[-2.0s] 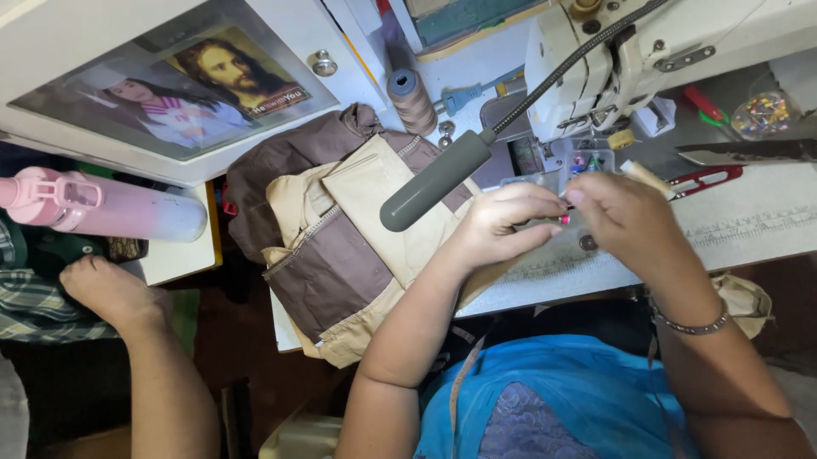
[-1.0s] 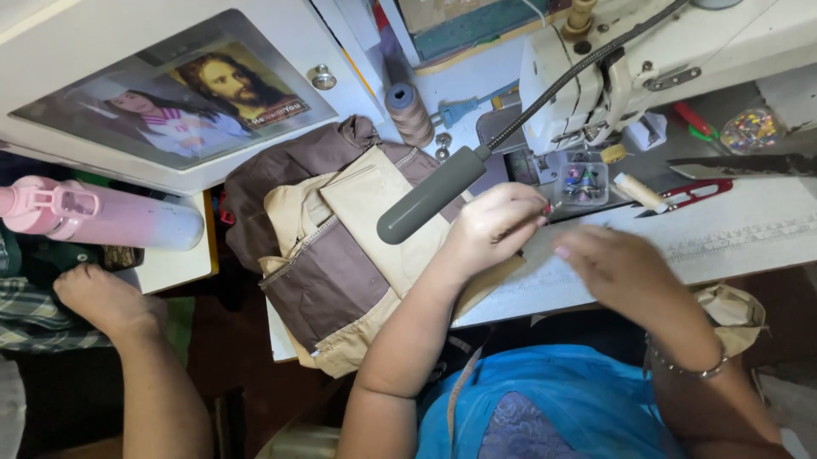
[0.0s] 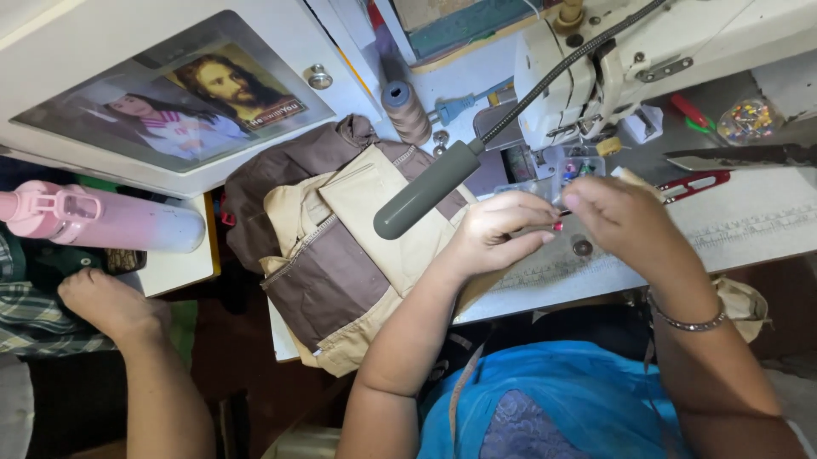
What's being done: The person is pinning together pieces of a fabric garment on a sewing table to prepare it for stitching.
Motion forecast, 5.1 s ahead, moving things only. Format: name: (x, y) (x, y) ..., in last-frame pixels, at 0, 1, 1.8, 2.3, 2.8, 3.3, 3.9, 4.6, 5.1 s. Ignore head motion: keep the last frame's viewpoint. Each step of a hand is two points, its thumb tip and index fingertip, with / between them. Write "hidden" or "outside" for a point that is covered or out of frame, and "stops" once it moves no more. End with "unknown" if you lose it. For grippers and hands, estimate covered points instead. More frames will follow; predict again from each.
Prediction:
pink bobbin: (558, 227) (564, 197) hidden hidden hidden (526, 203) (528, 193) (536, 193) (541, 191)
small clear plastic bobbin box: (521, 190) (518, 202) (519, 209) (517, 206) (513, 213) (529, 212) stops
left hand: (552, 236)/(553, 225) (518, 207)/(521, 179) (506, 180)/(515, 185) (507, 180)/(515, 183) (503, 175)/(516, 182) (512, 206)/(524, 196) (529, 193)/(534, 183) (528, 198)/(529, 199) (528, 197)/(531, 201)
right hand: (570, 198)/(569, 207) (568, 206)/(560, 191) (532, 209)/(527, 206) (536, 207)/(534, 212) (534, 203)/(535, 212) (543, 202)/(545, 202) (546, 188)/(546, 193) (531, 193)/(531, 182) (534, 190)/(544, 182)

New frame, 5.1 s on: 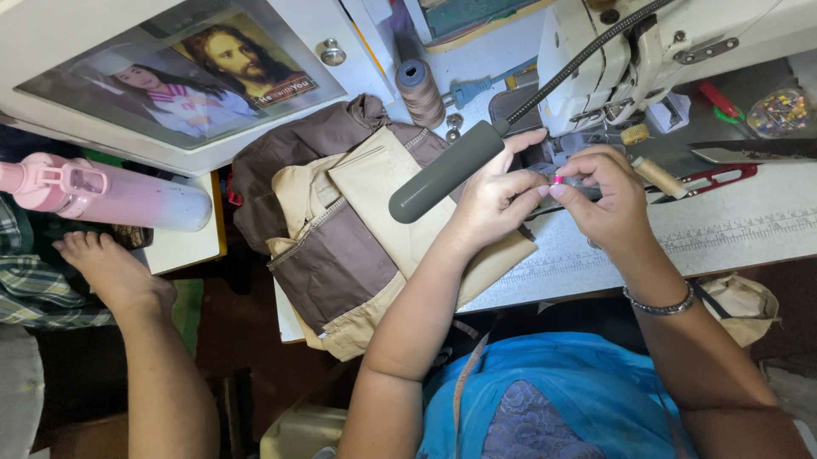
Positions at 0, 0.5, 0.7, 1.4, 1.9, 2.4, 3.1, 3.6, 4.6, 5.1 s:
small clear plastic bobbin box: (546, 199) (546, 199) (546, 199) (532, 193) (534, 184) (537, 186) (548, 195) (604, 164) (702, 111) (778, 70)
gold metal bobbin: (601, 241) (601, 241) (601, 241) (601, 241) (601, 241) (601, 241) (601, 241) (601, 241) (601, 241) (599, 221)
left hand: (544, 186)/(546, 190) (545, 186)/(545, 187) (547, 187)/(543, 190) (518, 183)/(523, 174) (532, 183)/(524, 158) (535, 191)/(528, 172) (542, 217)/(530, 134) (531, 177)/(518, 137) (529, 177)/(527, 152) (441, 139)/(436, 121)
right hand: (551, 179)/(562, 171) (553, 177)/(552, 168) (551, 181)/(556, 171) (551, 195)/(549, 187) (558, 194)/(558, 189) (568, 185)/(558, 182) (553, 218)/(548, 182) (590, 199)/(600, 149) (724, 94)/(771, 32) (608, 263)/(590, 234)

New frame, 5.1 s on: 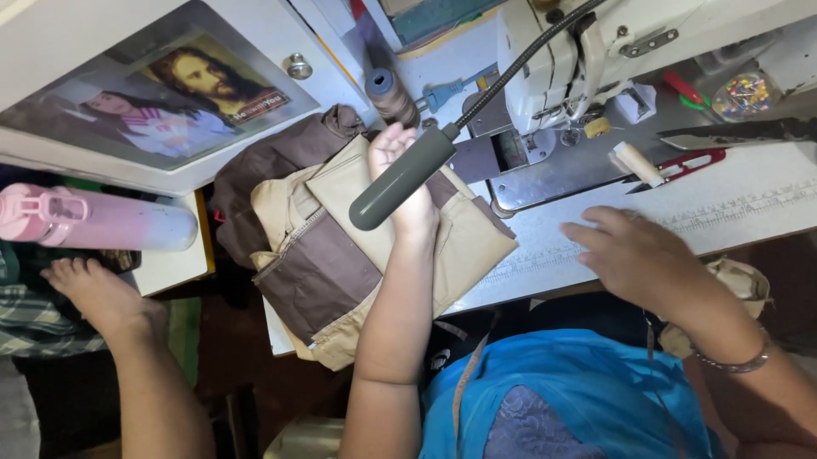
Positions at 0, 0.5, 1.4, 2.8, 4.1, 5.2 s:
gold metal bobbin: (577, 212) (573, 193) (546, 204) (552, 195) (545, 188) (480, 153)
small cream thread spool: (637, 164) (637, 164) (637, 164) (578, 180) (574, 185) (556, 190)
left hand: (415, 141)/(408, 124) (480, 158)/(475, 141) (541, 201)/(547, 177) (549, 192)/(566, 178) (542, 194)/(547, 173) (472, 150)/(483, 142)
right hand: (589, 253)/(570, 226) (569, 205)/(566, 184) (545, 213)/(544, 194) (588, 187)/(596, 155) (566, 205)/(574, 158) (582, 207)/(572, 213)

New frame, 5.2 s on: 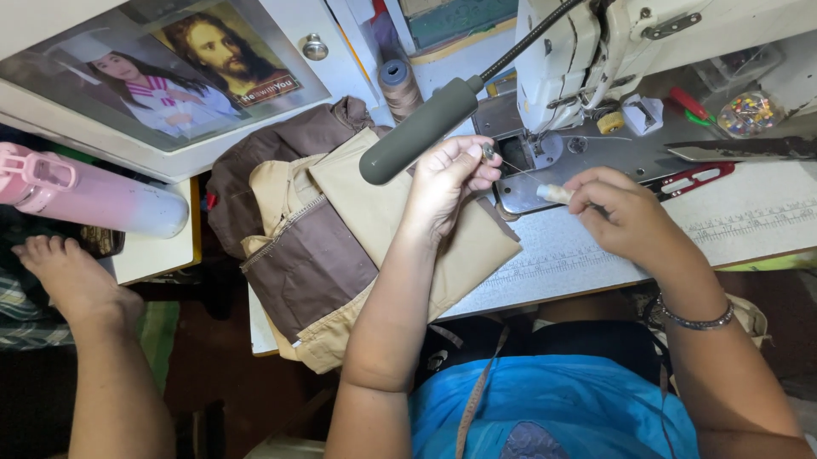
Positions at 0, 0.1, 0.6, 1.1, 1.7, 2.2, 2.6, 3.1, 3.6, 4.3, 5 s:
gold metal bobbin: (486, 152) (479, 147) (470, 144) (459, 140) hidden hidden hidden (467, 137) (484, 151) (473, 139) (474, 150)
small cream thread spool: (559, 195) (555, 198) (511, 214) stops
left hand: (478, 147)/(489, 142) (468, 141)/(479, 135) (454, 129)/(460, 125) (459, 124)/(444, 109) (462, 127)/(458, 126) (453, 131)/(444, 122) (445, 129)/(434, 111) (462, 128)/(465, 129) (481, 156)/(485, 135) (476, 139)/(477, 121) (474, 151)/(478, 133)
right hand: (585, 213)/(575, 218) (579, 216)/(569, 222) (530, 235)/(521, 223) (472, 151)/(461, 138) (480, 170)/(469, 164) (473, 158)/(463, 156) (482, 140)/(480, 143) (485, 134)/(481, 142) (497, 125)/(494, 133) (482, 139)/(484, 146) (485, 139)/(484, 145)

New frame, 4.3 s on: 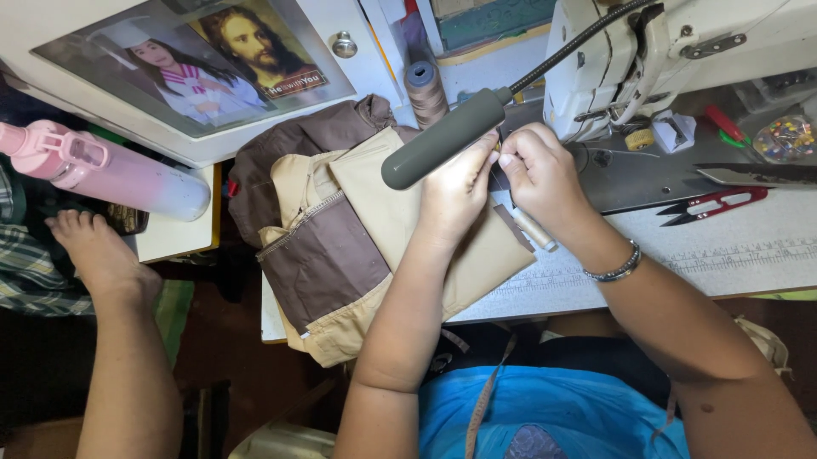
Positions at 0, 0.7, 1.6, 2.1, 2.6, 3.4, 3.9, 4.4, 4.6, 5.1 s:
gold metal bobbin: (495, 148) (495, 158) (477, 148) (489, 154) (486, 156) (493, 156) (483, 150) (477, 144) (471, 146) (468, 162)
left hand: (499, 148)/(501, 130) (496, 160)/(500, 141) (476, 142)/(475, 139) (485, 151)/(485, 142) (481, 150)/(485, 144) (494, 161)/(492, 145) (482, 150)/(486, 135) (474, 151)/(476, 137) (470, 143)/(472, 133) (466, 165)/(466, 146)
right hand: (505, 148)/(506, 155) (508, 148)/(506, 153) (503, 143)/(499, 149) (512, 133)/(506, 145) (514, 133)/(508, 145) (511, 138)/(507, 147) (494, 158)/(488, 159) (486, 169)/(484, 171) (481, 172)/(478, 173) (494, 153)/(493, 155)

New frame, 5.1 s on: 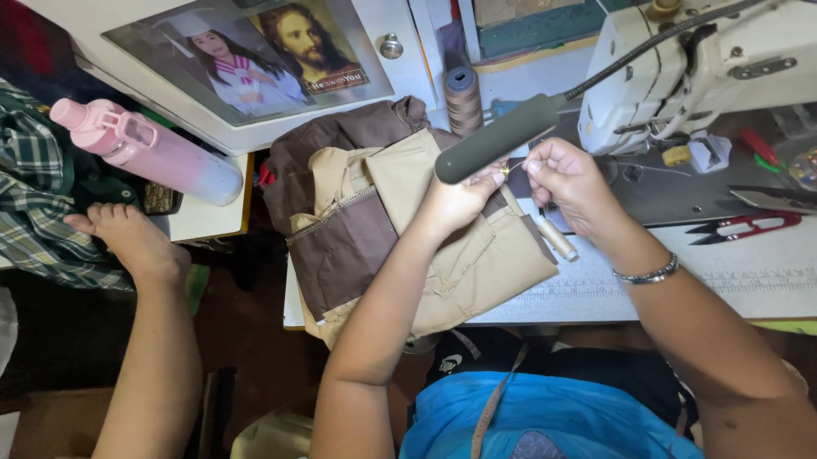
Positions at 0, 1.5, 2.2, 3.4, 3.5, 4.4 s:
left hand: (501, 172)/(502, 152) (482, 173)/(491, 152) (483, 173)/(490, 151) (499, 176)/(505, 167) stops
right hand: (530, 162)/(528, 164) (510, 182)/(506, 183) (518, 174)/(511, 176) (521, 168)/(515, 169) (520, 167)/(514, 167) (514, 174)/(508, 173)

